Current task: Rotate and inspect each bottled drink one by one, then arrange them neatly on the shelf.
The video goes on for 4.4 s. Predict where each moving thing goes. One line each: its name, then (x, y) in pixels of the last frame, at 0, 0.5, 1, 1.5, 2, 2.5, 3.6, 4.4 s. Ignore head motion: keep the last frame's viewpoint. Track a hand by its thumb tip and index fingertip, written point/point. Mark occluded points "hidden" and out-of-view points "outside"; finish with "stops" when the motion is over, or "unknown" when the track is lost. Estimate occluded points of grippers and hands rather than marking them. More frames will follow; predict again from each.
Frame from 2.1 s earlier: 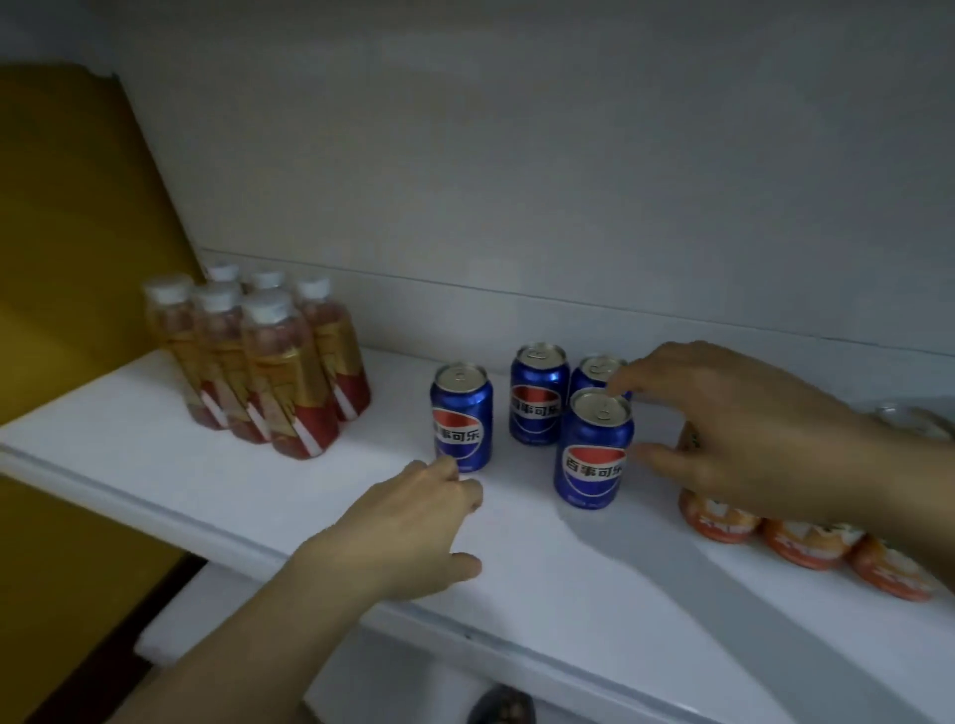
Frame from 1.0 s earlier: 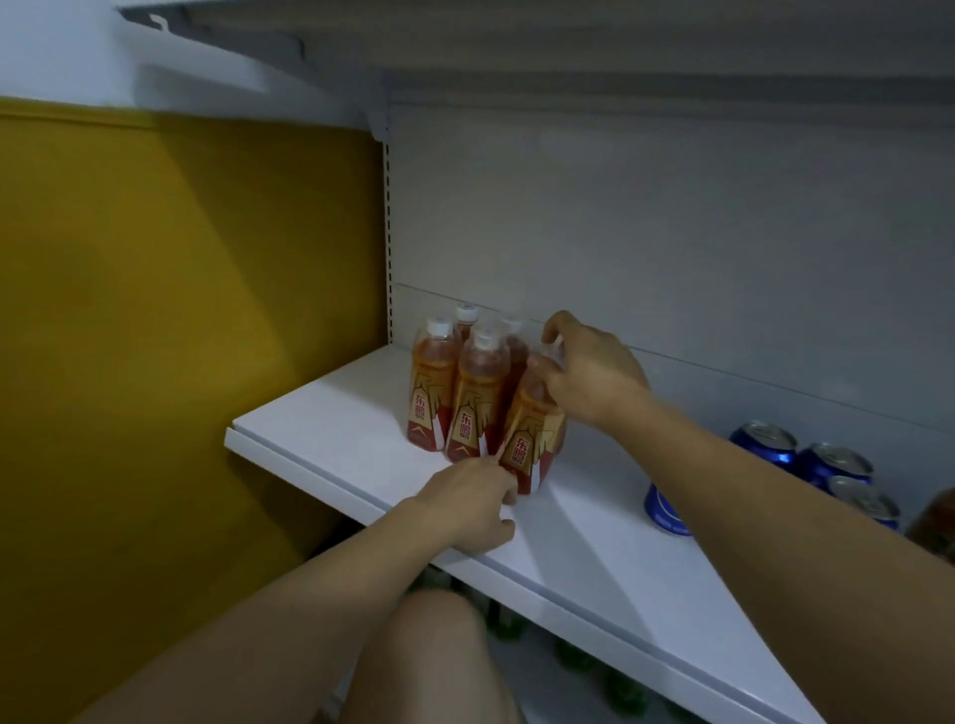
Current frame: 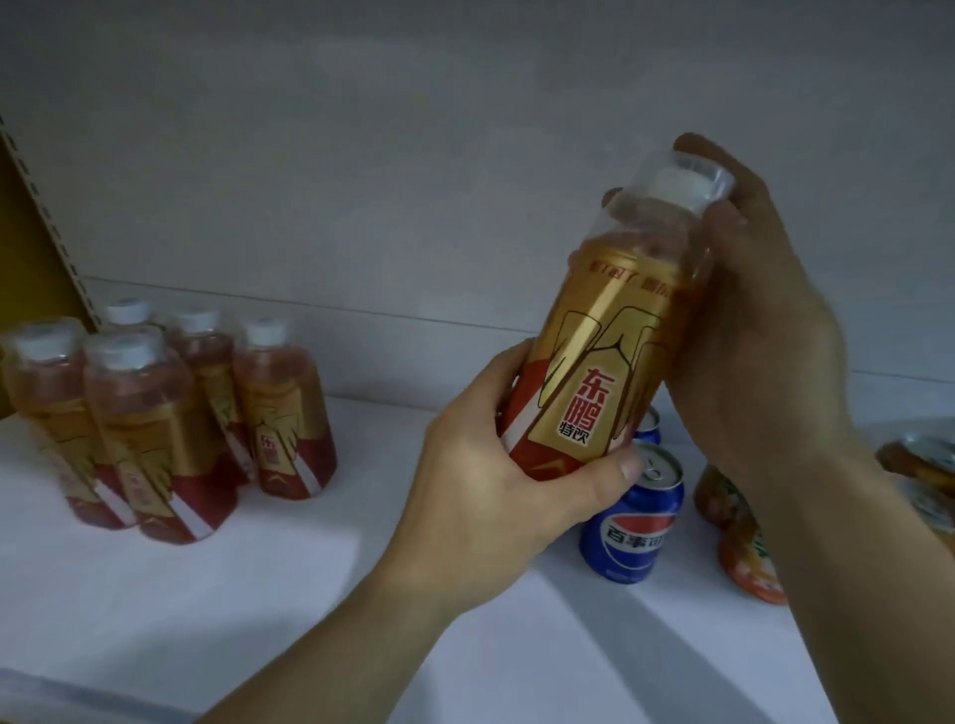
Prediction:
gold and red drink bottle: (609, 328) (580, 427) (545, 419) (534, 426) (530, 425) (525, 428) (482, 392) (514, 355)
left hand: (639, 476)/(580, 361) (559, 440)/(581, 409) (480, 415)/(548, 415) (460, 427)/(526, 410) (464, 445)/(530, 430) (468, 449)/(533, 430) (520, 486)/(441, 370) (518, 472)/(375, 326)
right hand: (700, 221)/(672, 163) (581, 256)/(576, 256) (581, 275)/(561, 244) (572, 285)/(524, 278) (559, 279)/(520, 284) (545, 290)/(528, 264) (441, 449)/(467, 265) (506, 346)/(583, 205)

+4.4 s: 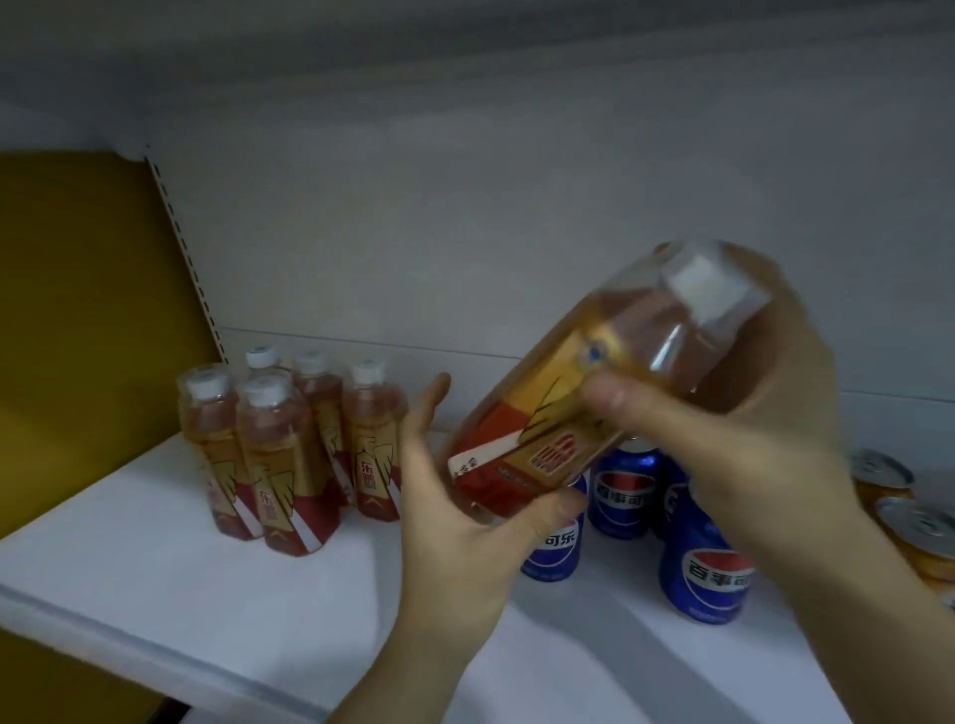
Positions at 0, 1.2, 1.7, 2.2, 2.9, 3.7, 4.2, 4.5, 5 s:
gold and red drink bottle: (589, 391) (618, 386) (536, 412) (361, 441) (335, 479) (333, 482) (342, 478) stops
gold and red drink bottle: (376, 440) (376, 440) (376, 440) (376, 440) (376, 440) (376, 440) (406, 427) (425, 384) (595, 419)
left hand: (597, 499)/(469, 369) (564, 479)/(533, 403) (507, 490)/(478, 415) (343, 514)/(327, 475) (329, 582)/(323, 536) (333, 566)/(320, 530) (391, 592)/(394, 578) (456, 591)/(455, 554) (621, 526)/(567, 443)
right hand: (588, 389)/(649, 265) (661, 296)/(716, 230) (584, 291)/(602, 245) (315, 397)/(330, 332) (281, 464)/(300, 390) (271, 418)/(307, 370) (357, 389)/(353, 365) (398, 310)/(398, 290) (575, 250)/(547, 252)

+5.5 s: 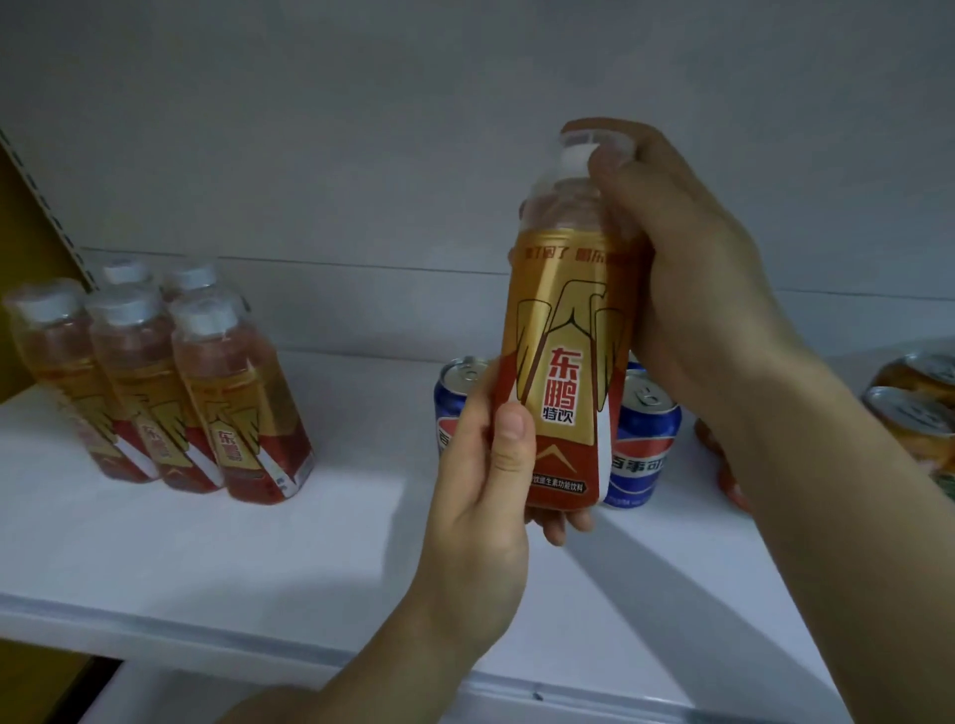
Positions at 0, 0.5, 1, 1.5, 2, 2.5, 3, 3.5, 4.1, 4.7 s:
gold and red drink bottle: (569, 340) (591, 350) (585, 351) (566, 351) (557, 355) (536, 350) (520, 340) (459, 313) (531, 285) (523, 297)
left hand: (519, 422)/(539, 373) (529, 416)/(563, 395) (557, 401)/(576, 368) (499, 392)/(562, 374) (488, 380)/(533, 369) (492, 386)/(523, 368) (472, 384)/(517, 354) (488, 427)/(424, 315) (511, 431)/(414, 307) (517, 391)/(402, 288)
right hand: (596, 164)/(562, 155) (626, 188)/(566, 217) (612, 196)/(577, 176) (606, 201)/(538, 212) (612, 207)/(517, 231) (575, 229)/(514, 221) (525, 249)/(490, 225) (430, 412)/(427, 207) (569, 184)/(649, 117) (601, 171)/(635, 157)

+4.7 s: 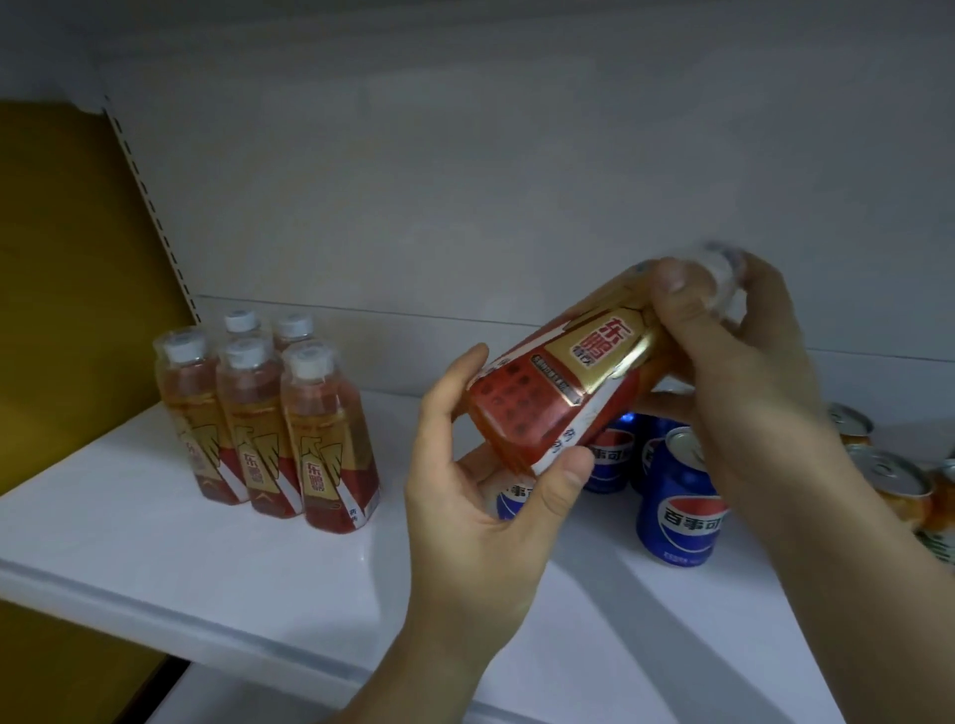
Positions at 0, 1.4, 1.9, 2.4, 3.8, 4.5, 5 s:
gold and red drink bottle: (594, 363) hidden hidden hidden (363, 391) (363, 384) (363, 384)
gold and red drink bottle: (261, 428) (261, 428) (261, 428) (261, 428) (261, 428) (261, 428) (235, 417)

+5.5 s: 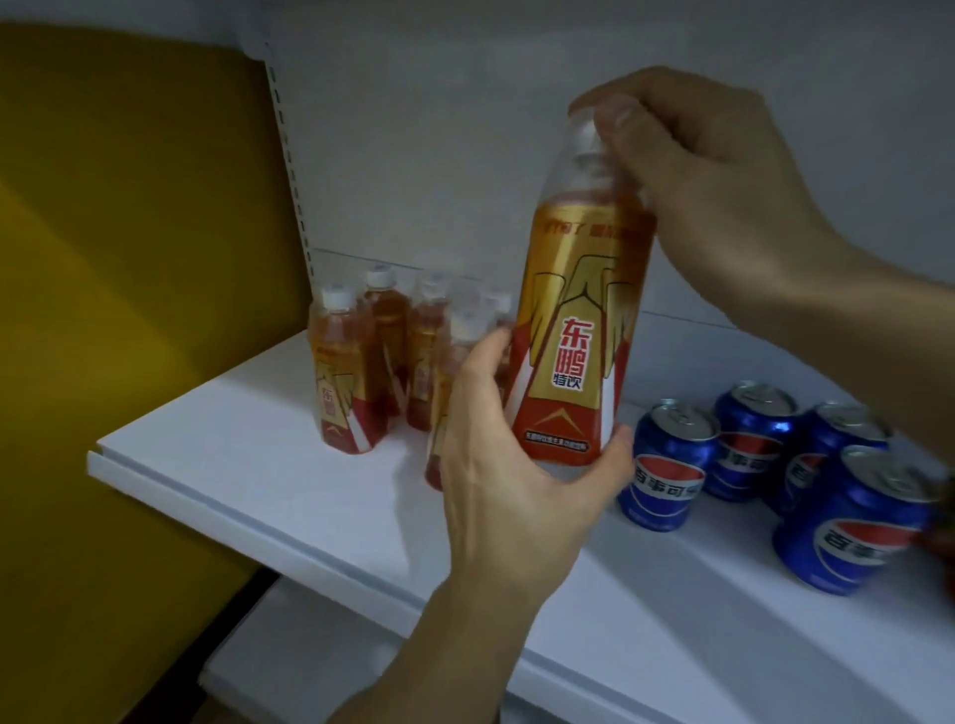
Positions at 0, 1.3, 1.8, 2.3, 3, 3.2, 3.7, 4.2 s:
gold and red drink bottle: (577, 306) (828, 412) (835, 408) (881, 425) (868, 429) (846, 422) (844, 434) (839, 437)
left hand: (637, 439)/(520, 327) (863, 484)/(809, 423) (952, 557)/(842, 417) (944, 523)/(856, 428) (894, 480)/(849, 438) (950, 555)/(845, 427) (856, 474)/(808, 447) (768, 456)/(827, 446)
right hand: (621, 104)/(574, 120) (954, 301)/(821, 286) (949, 299)/(830, 303) outside/(892, 293) outside/(884, 284) (941, 336)/(870, 291) outside/(876, 276) outside/(873, 277)

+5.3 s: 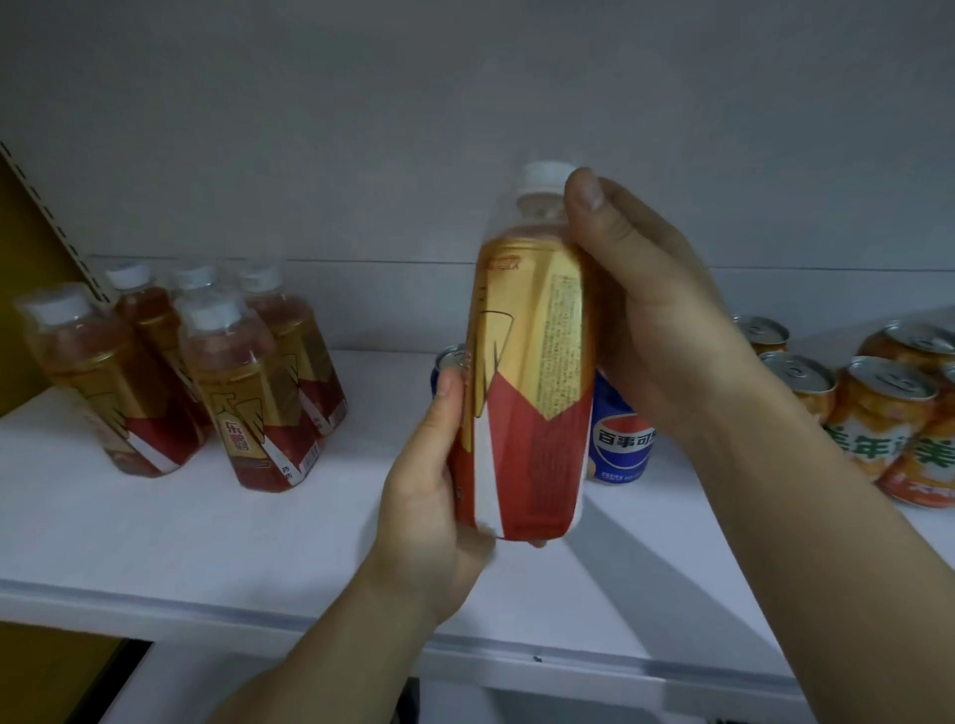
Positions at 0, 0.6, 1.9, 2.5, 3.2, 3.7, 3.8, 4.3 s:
gold and red drink bottle: (530, 366) (448, 284) (494, 330) (306, 257) (62, 361) (127, 388) (136, 392) (159, 394)
left hand: (461, 381)/(533, 366) (465, 393)/(406, 301) (498, 408)/(383, 270) (310, 392)/(216, 299) (89, 447)/(87, 420) (138, 472)/(142, 454) (140, 473)/(144, 456) (144, 461)/(158, 450)
right hand: (569, 188)/(535, 202) (463, 370)/(464, 202) (563, 222)/(534, 279) (297, 82)/(367, 44) outside/(16, 200) (43, 315)/(97, 277) (54, 320)/(113, 280) (85, 342)/(145, 298)

